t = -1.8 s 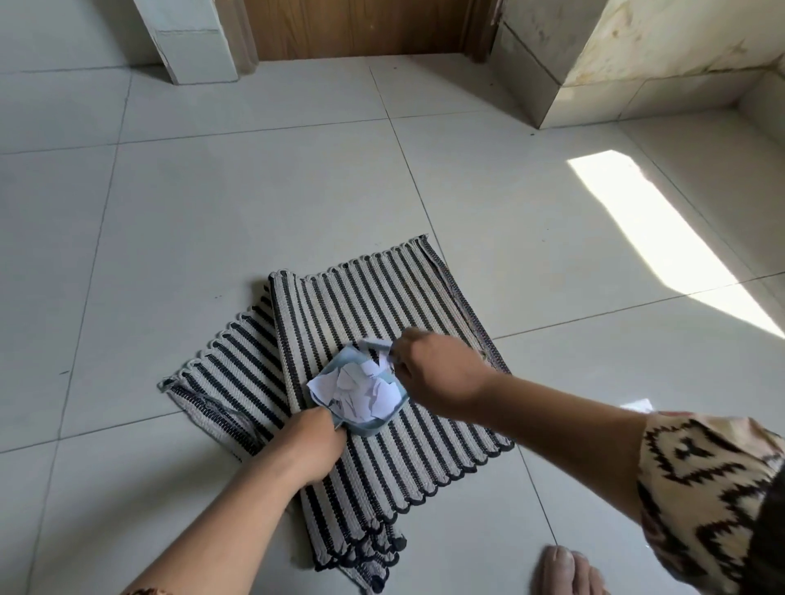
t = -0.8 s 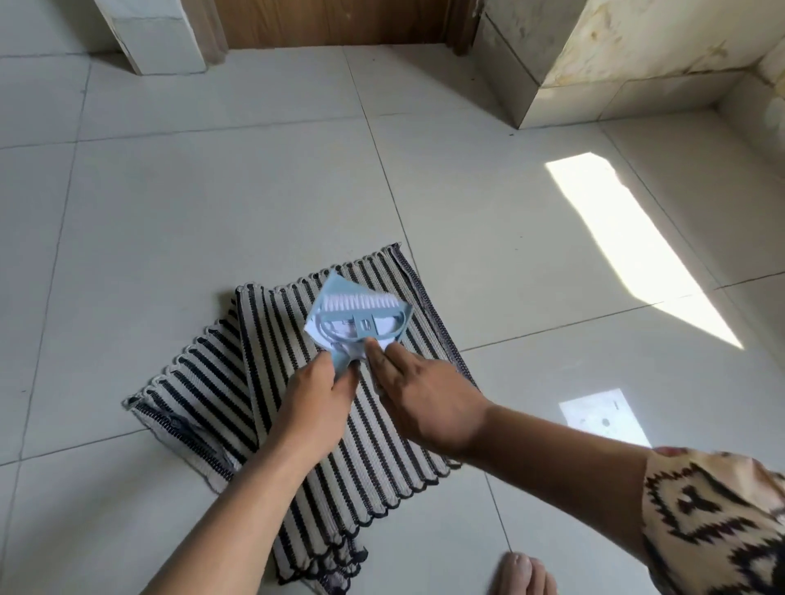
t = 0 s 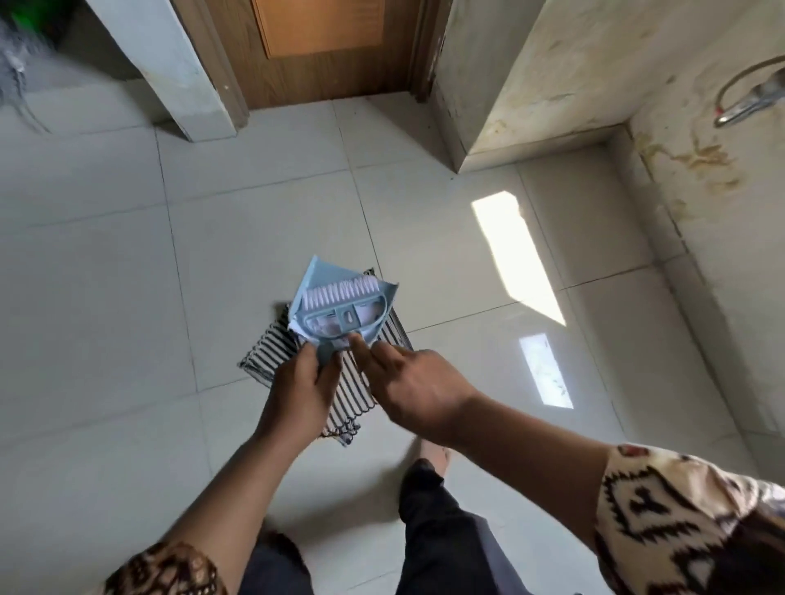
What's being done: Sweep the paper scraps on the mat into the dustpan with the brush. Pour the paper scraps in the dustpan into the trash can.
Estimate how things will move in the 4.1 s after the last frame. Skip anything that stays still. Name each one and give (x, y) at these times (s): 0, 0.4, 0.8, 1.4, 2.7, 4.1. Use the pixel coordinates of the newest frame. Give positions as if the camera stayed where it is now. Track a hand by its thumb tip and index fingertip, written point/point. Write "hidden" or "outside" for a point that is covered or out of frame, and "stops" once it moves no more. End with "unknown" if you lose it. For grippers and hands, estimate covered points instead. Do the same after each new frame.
light blue dustpan: (340, 307) (248, 341) outside hidden hidden outside
small blue brush with white bristles: (343, 307) (240, 359) outside hidden hidden outside
white paper scraps: (337, 320) (330, 307) (402, 419) outside outside outside
left hand: (340, 352)/(332, 365) (216, 402)/(193, 430) outside unknown
right hand: (387, 379)/(365, 332) (255, 510)/(273, 406) outside unknown

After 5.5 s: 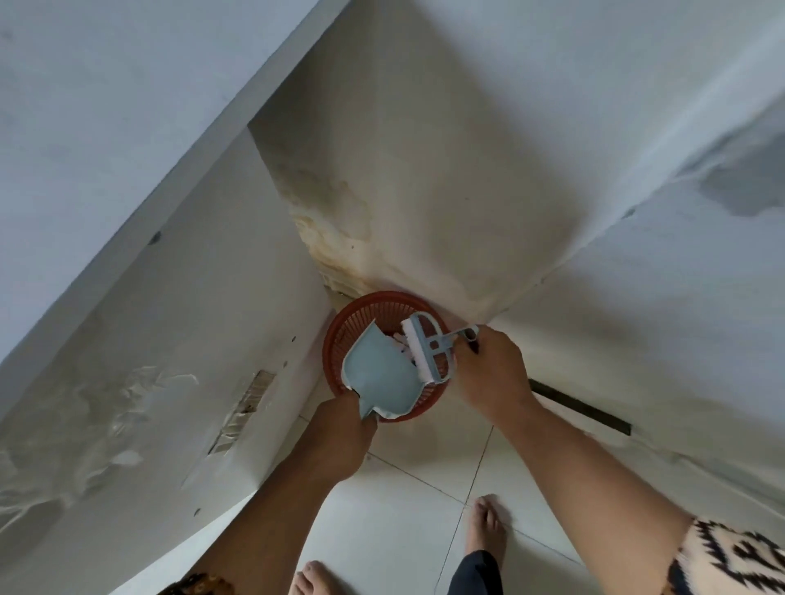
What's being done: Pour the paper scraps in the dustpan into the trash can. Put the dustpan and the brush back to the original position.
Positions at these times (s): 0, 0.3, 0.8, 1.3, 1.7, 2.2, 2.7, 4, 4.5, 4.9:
light blue dustpan: (381, 373) (460, 453) (512, 495) (492, 471) (491, 470) (485, 493) (483, 471) (489, 464) stops
small blue brush with white bristles: (427, 347) (530, 424) (522, 487) (508, 454) (507, 460) (504, 462) (484, 443) (486, 429) stops
left hand: (374, 407)/(369, 415) (432, 479)/(420, 475) (472, 471)/(455, 493) (460, 424)/(451, 415) (465, 443)/(450, 432) (447, 436)/(444, 424) (441, 425)/(436, 421) (449, 419)/(444, 409) (495, 482)/(489, 466) outside
right hand: (460, 333)/(456, 352) (564, 429)/(545, 454) (542, 491)/(530, 496) (529, 440)/(521, 449) (524, 445)/(520, 455) (515, 446)/(513, 450) (494, 418)/(490, 424) (509, 422)/(508, 415) (557, 475)/(559, 450) outside

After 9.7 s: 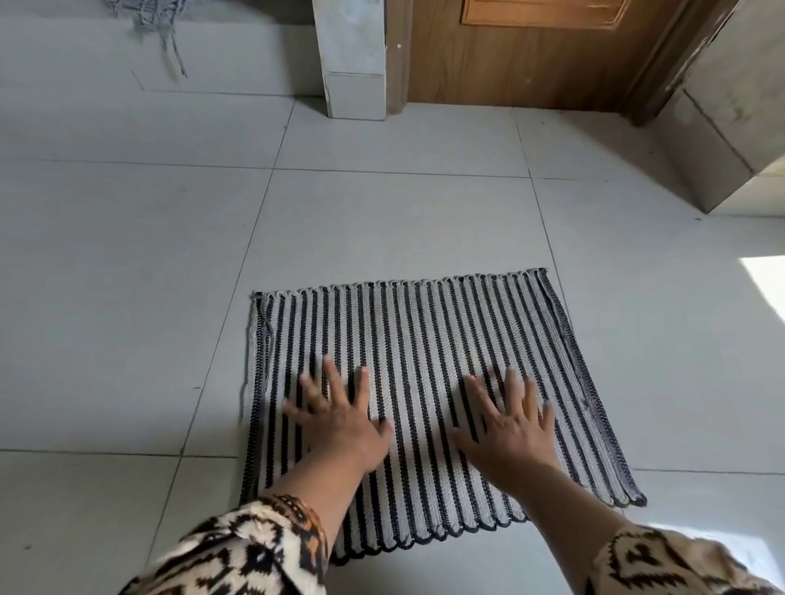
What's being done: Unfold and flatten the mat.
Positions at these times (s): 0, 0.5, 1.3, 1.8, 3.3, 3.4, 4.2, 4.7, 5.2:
black and white striped mat: (423, 402) (409, 346) (398, 271) (396, 271) (390, 287) stops
left hand: (390, 416)/(357, 360) (392, 367)/(353, 313) (368, 273)/(341, 240) (363, 277)/(338, 243) (323, 291)/(309, 262) (324, 292)/(309, 262) (366, 308)/(362, 273) (342, 341)/(337, 308) (350, 299)/(332, 267)
right hand: (451, 424)/(476, 370) (431, 356)/(463, 322) (423, 279)/(451, 254) (418, 262)/(437, 236) (480, 282)/(499, 257) (480, 283)/(500, 258) (410, 296)/(420, 268) (449, 337)/(457, 307) (467, 299)/(494, 279)

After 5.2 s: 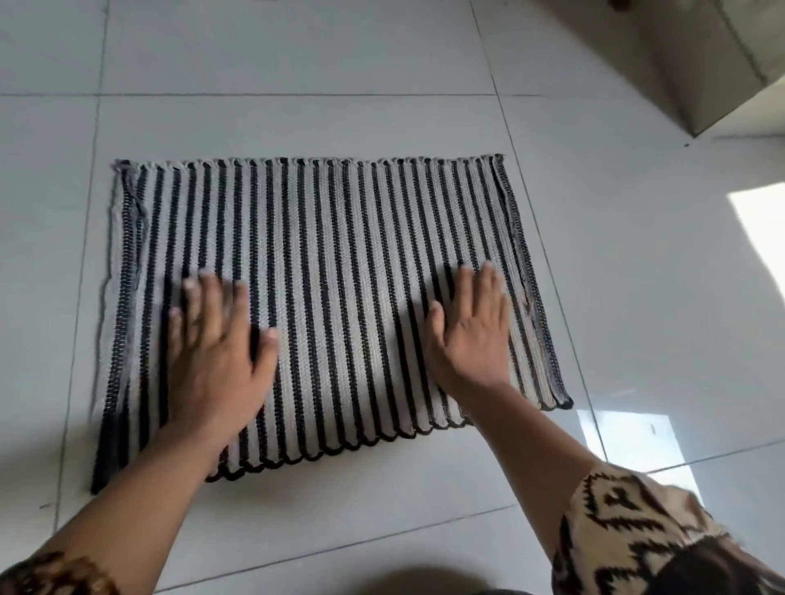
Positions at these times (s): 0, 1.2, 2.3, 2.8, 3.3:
left hand: (272, 328)/(233, 276) (261, 199)/(231, 153) (267, 206)/(230, 156) (248, 337)/(196, 297) (239, 367)/(189, 321)
right hand: (439, 300)/(471, 264) (311, 195)/(334, 161) (436, 220)/(470, 188) (365, 314)/(379, 260) (478, 347)/(508, 306)

